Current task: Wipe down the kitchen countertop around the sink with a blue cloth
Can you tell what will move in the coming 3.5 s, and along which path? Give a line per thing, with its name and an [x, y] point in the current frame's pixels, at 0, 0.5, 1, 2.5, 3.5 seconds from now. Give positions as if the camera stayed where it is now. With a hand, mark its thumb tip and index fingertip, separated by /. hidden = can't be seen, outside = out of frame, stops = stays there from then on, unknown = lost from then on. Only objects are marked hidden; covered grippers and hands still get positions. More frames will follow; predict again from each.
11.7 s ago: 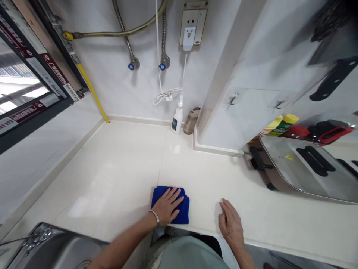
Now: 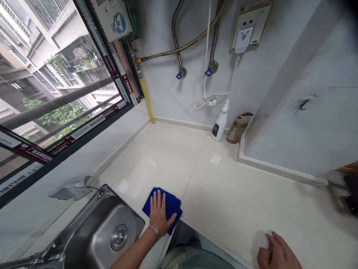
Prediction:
blue cloth: [163, 209] [176, 183] [181, 163] [242, 225] [293, 261]
left hand: [173, 212]/[164, 193] [186, 186]/[177, 170] [193, 164]/[182, 154] [262, 241]/[250, 211] [179, 171]/[180, 169]

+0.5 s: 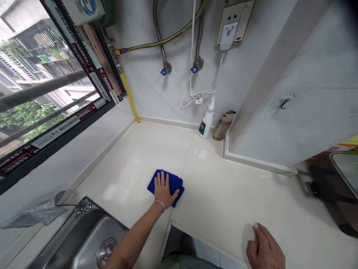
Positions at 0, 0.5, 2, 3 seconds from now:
blue cloth: [166, 187] [171, 165] [233, 224] [278, 251]
left hand: [177, 189]/[167, 174] [182, 165]/[171, 156] [252, 237]/[238, 208] [169, 175]/[170, 173]
right hand: [253, 240]/[254, 227] [254, 239]/[254, 227] [261, 237]/[259, 223] [264, 252]/[250, 231]

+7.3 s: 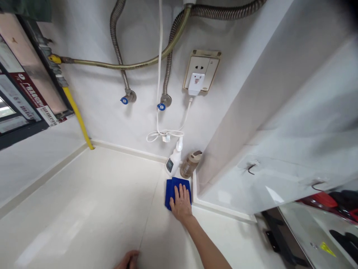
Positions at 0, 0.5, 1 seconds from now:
blue cloth: [178, 193] [178, 196] [179, 232]
right hand: [171, 198]/[176, 186] [172, 201]/[176, 189] [168, 240]/[176, 221]

